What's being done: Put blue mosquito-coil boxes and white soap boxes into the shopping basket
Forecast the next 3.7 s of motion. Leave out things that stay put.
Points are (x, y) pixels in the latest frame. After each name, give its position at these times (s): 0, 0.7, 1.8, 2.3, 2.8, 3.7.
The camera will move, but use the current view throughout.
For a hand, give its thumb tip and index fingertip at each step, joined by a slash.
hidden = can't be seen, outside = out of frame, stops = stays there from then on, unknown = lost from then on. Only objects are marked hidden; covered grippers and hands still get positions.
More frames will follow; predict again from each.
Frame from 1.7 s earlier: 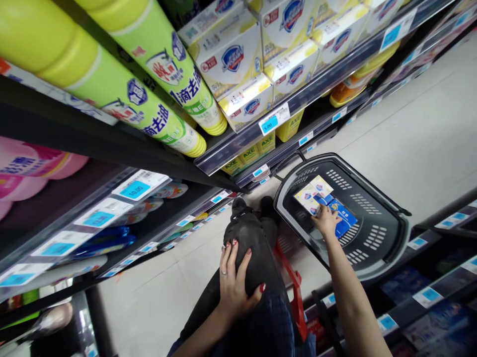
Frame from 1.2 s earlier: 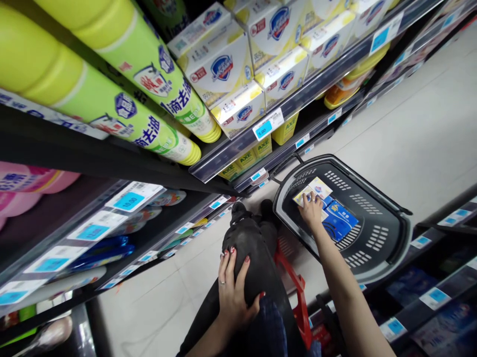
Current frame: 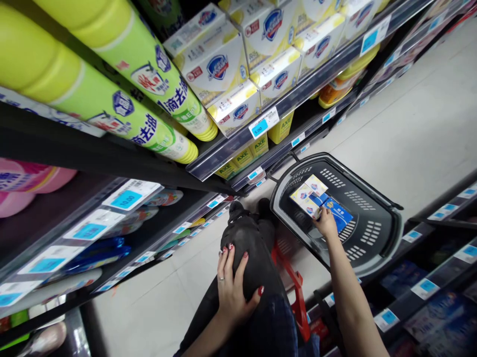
white and yellow soap box: hidden hidden (262, 347) hidden outside outside
left hand: (258, 281)/(245, 254) (265, 276)/(249, 249) outside/(208, 298) unknown
right hand: (313, 218)/(320, 207) (285, 137)/(289, 120) unknown

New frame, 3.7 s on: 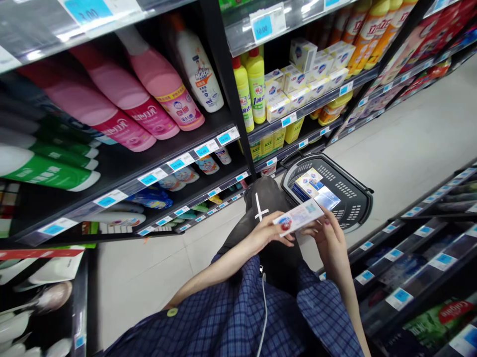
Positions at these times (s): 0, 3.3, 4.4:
white and yellow soap box: (298, 217) hidden (321, 188)
left hand: (289, 226)/(291, 222) (277, 208)/(273, 189) (273, 204)/(273, 189)

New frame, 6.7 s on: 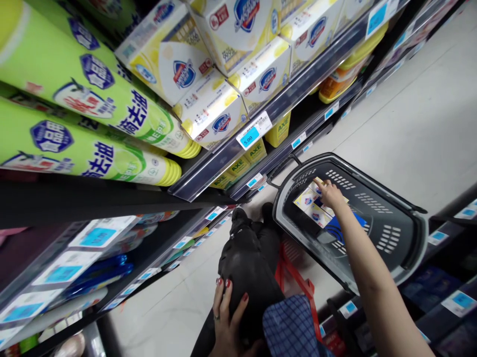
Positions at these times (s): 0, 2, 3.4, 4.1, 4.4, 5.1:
left hand: (259, 331)/(244, 295) (259, 335)/(243, 296) (262, 321)/(244, 295) (258, 333)/(243, 294) (251, 307)/(243, 296) (255, 332)/(244, 296)
right hand: (324, 195)/(314, 179) (329, 220)/(329, 222) (335, 209)/(337, 208) (333, 193)/(334, 187) (315, 195)/(319, 178) (324, 196)/(323, 181)

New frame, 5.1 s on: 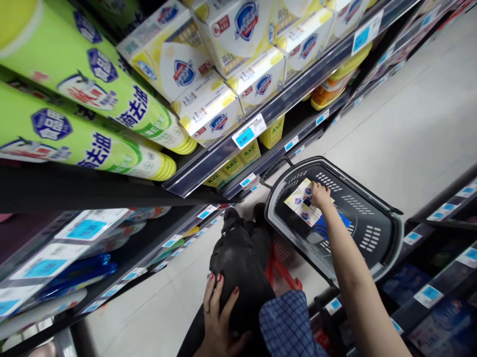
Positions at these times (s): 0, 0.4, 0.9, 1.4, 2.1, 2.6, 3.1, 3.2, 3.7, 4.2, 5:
white and yellow soap box: outside outside outside outside outside hidden hidden hidden outside outside (335, 307)
left hand: (244, 324)/(234, 289) (245, 326)/(236, 290) (244, 328)/(234, 289) (251, 322)/(236, 285) (245, 299)/(232, 281) unknown
right hand: (314, 197)/(313, 182) (314, 198)/(315, 182) (290, 207)/(286, 198) (285, 164)/(292, 152) outside/(307, 20) unknown

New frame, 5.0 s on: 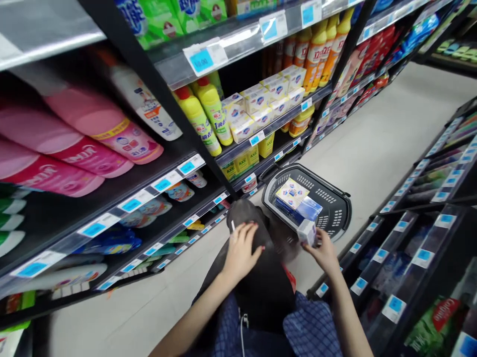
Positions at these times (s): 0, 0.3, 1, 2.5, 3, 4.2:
white and yellow soap box: (307, 233) (314, 205) (310, 200) stops
left hand: (261, 246)/(258, 225) (254, 225)/(246, 207) stops
right hand: (302, 244)/(312, 230) (316, 212)/(320, 205) (313, 204)/(315, 199) (310, 206)/(318, 200) (314, 208)/(315, 206) (312, 205)/(316, 198)

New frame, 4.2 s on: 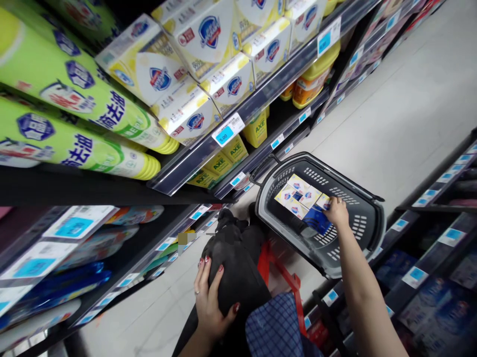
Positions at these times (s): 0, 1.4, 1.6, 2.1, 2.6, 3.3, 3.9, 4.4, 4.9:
white and yellow soap box: (204, 36) (185, 35) (167, 42) (315, 284) outside outside outside outside outside
right hand: (324, 210)/(330, 199) (155, 43)/(219, 47) (113, 40)/(204, 48) (287, 347)/(312, 261) outside outside outside outside outside

